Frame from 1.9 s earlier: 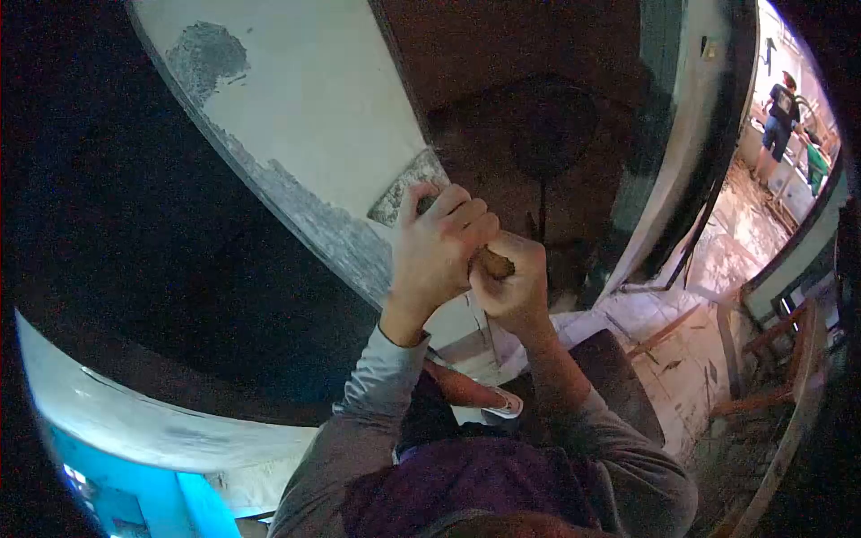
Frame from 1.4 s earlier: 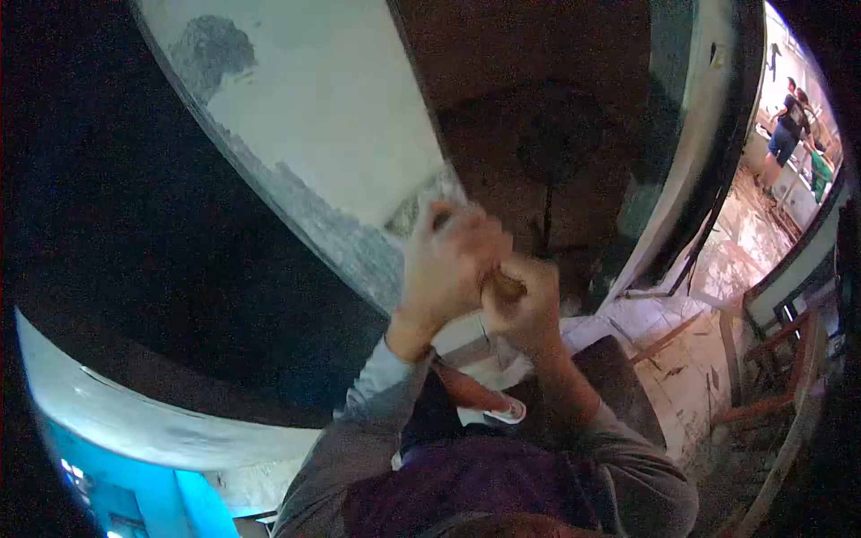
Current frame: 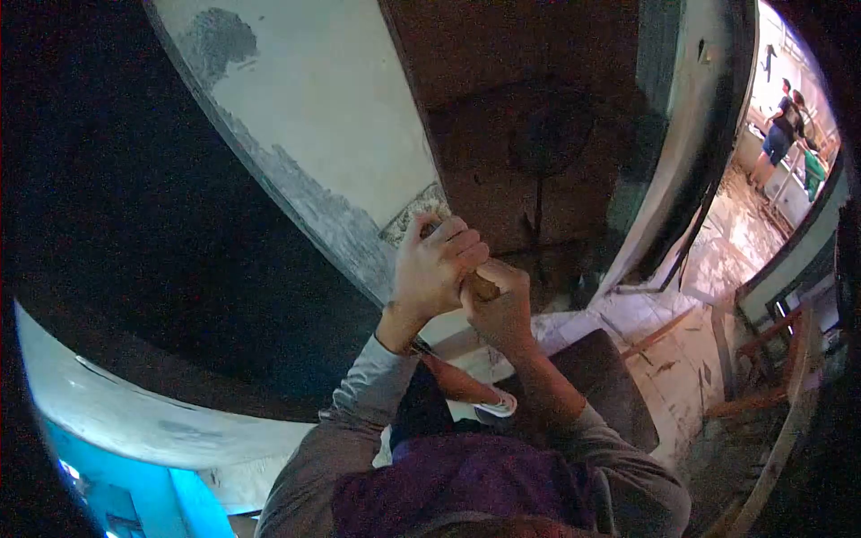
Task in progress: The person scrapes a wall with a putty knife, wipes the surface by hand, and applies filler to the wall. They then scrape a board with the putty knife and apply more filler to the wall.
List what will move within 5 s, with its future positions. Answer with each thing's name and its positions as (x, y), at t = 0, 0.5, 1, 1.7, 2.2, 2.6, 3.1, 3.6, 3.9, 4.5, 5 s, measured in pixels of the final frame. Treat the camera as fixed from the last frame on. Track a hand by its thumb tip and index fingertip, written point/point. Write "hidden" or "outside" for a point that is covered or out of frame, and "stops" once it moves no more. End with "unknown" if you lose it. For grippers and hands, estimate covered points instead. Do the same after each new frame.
putty knife with wooden handle: (430, 231) (430, 235) (430, 249) (426, 223) (432, 245) (468, 325) (612, 479) (578, 535) (565, 532) outside outside
left hand: (481, 268)/(480, 247) (476, 278)/(477, 260) (471, 286)/(473, 267) (470, 279)/(476, 257) (483, 278)/(475, 267) (487, 344)/(494, 329) (463, 314)/(473, 291) (379, 522)/(377, 516) (409, 527)/(409, 520) outside (361, 482)/(369, 475)
right hand: (466, 281)/(474, 275) (470, 285)/(475, 282) (458, 295)/(461, 285) (460, 282)/(465, 279) (466, 289)/(478, 291) (488, 350)/(492, 345) (601, 493)/(599, 495) outside outside/(576, 537) outside outside

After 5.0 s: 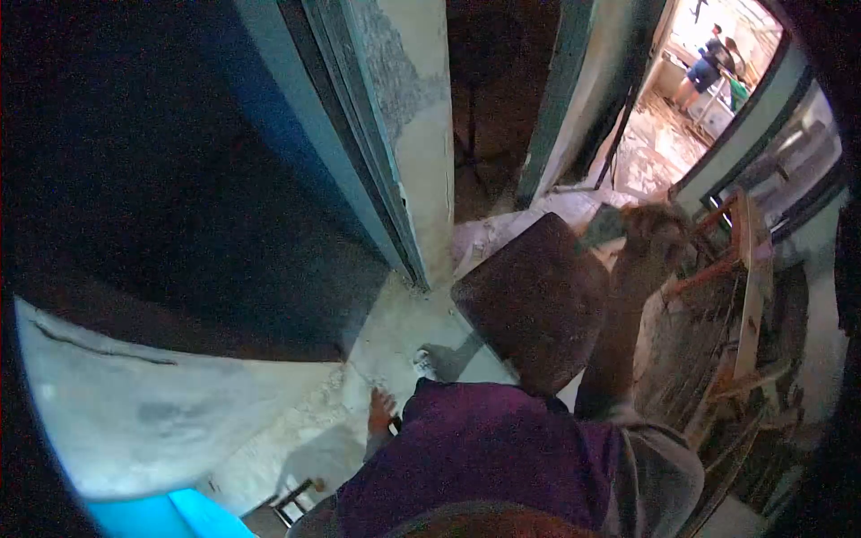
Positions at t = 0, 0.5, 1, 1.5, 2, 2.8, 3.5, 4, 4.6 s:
putty knife with wooden handle: (616, 225) (490, 39) (469, 18) (475, 21) (463, 52) (466, 41) (455, 63) (465, 40) (476, 36)
left hand: (373, 393)/(377, 387) (318, 175)/(299, 161) (407, 94)/(335, 84) (402, 97)/(333, 92) (399, 97)/(330, 94) (401, 97)/(323, 99) stops
right hand: (668, 225)/(662, 207) (562, 4)/(543, 20) outside/(496, 17) (499, 6)/(498, 22) (514, 40)/(501, 43) (500, 65)/(506, 43) (486, 52)/(484, 65) (502, 25)/(498, 49) (486, 26)/(492, 41)

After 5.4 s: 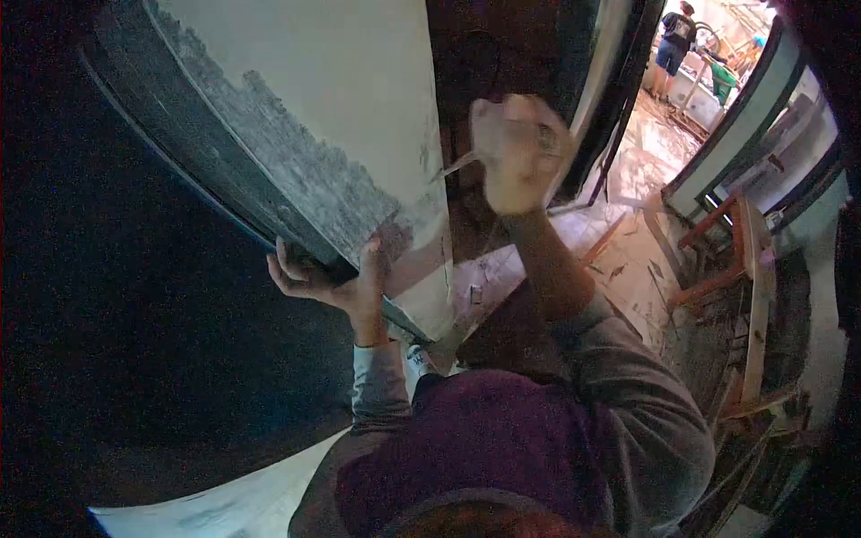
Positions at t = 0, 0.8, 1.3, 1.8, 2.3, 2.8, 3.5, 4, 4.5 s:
putty knife with wooden handle: (471, 157) (522, 154) (523, 166) (500, 172) (473, 174) (463, 278) (430, 241) (422, 240) (419, 233)
left hand: (379, 241)/(268, 261) (376, 239)/(269, 254) (372, 245)/(270, 258) (372, 240)/(266, 255) (368, 237)/(270, 249) (453, 312)/(434, 281) (447, 241)/(462, 213) (445, 216)/(466, 199) (443, 215)/(466, 203)
right hand: (509, 150)/(523, 123) (534, 147)/(535, 121) (523, 168)/(527, 149) (505, 180)/(500, 181) (460, 164)/(466, 163) (457, 377)/(453, 356) (458, 299)/(477, 264) (459, 279)/(461, 266) (454, 280)/(456, 264)

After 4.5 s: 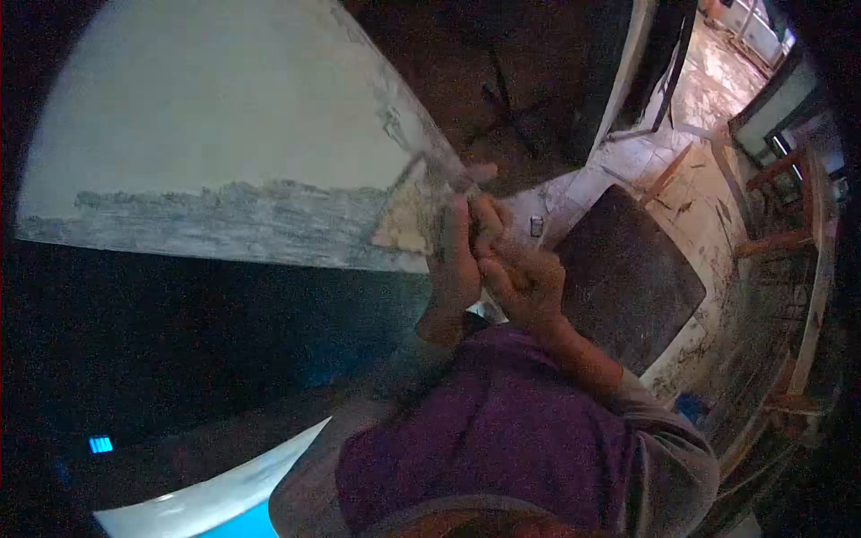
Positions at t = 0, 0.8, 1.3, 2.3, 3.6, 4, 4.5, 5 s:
putty knife with wooden handle: (432, 218) (446, 220) (447, 222) (436, 204) (430, 197) (433, 199) (436, 197) (523, 284)
left hand: (454, 198)/(490, 172) (467, 191)/(499, 169) (464, 193)/(499, 172) (454, 182)/(489, 173) (461, 183)/(483, 201) (471, 191)/(479, 197) (460, 176)/(483, 191) (526, 294)/(533, 289)
right hand: (480, 269)/(484, 246) (492, 253)/(492, 242) (491, 254)/(491, 245) (486, 231)/(482, 229) (488, 241)/(485, 235) (487, 236)/(484, 229) (482, 230)/(479, 224) (546, 299)/(541, 303)

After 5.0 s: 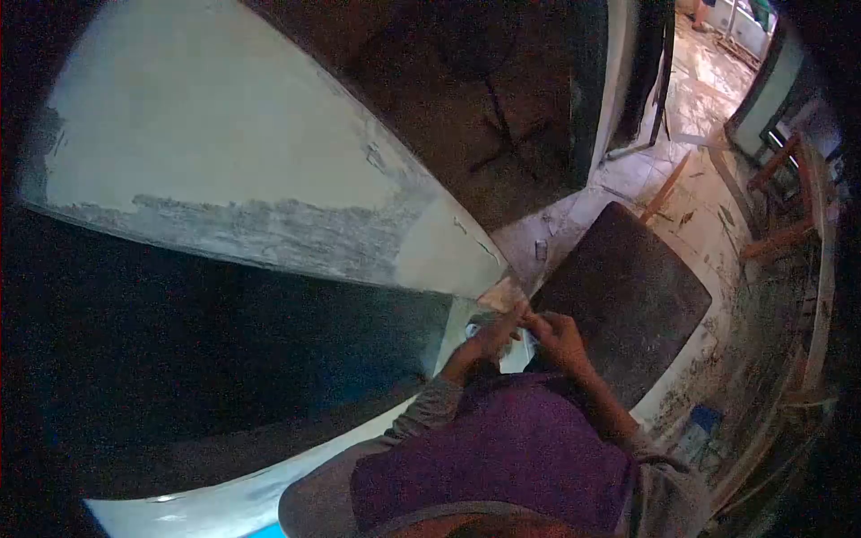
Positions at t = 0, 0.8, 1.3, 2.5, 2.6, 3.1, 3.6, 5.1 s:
putty knife with wooden handle: (511, 303) (648, 391) (628, 467) (746, 452) (718, 451) (527, 339) (440, 288) (418, 205)
left hand: (516, 313)/(525, 308) (485, 370)/(483, 357) (455, 462)/(454, 461) (491, 486)/(492, 485) (493, 487)/(494, 487) (397, 375)/(401, 370) (366, 382)/(357, 381) (494, 219)/(479, 208)
right hand: (532, 316)/(529, 321) (638, 412)/(635, 404) (621, 484)/(615, 482) (733, 479)/(729, 465) (707, 481)/(702, 468) (544, 390)/(550, 360) (463, 335)/(464, 294) (479, 248)/(484, 239)

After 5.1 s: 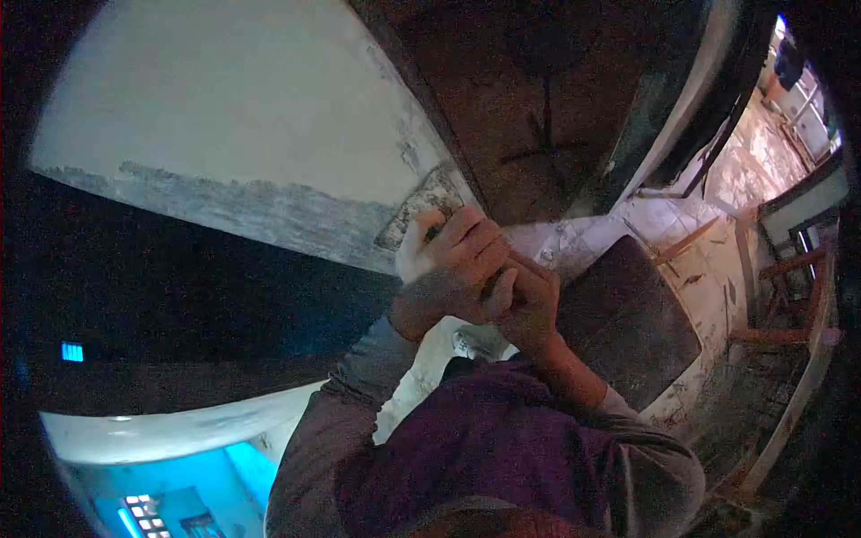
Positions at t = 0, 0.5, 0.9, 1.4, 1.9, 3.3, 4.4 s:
putty knife with wooden handle: (430, 225) (432, 222) (420, 213) (406, 176) (414, 193) (408, 198) (603, 281)
left hand: (510, 271)/(497, 252) (509, 265)/(500, 244) (507, 260)/(500, 244) (506, 230)/(489, 225) (519, 256)/(492, 248) (522, 267)/(469, 239) (414, 104)/(363, 25)
right hand: (483, 290)/(492, 282) (486, 295)/(499, 281) (486, 287)/(499, 280) (465, 272)/(479, 261) (472, 292)/(481, 253) (509, 250)/(481, 243) (610, 327)/(594, 315)

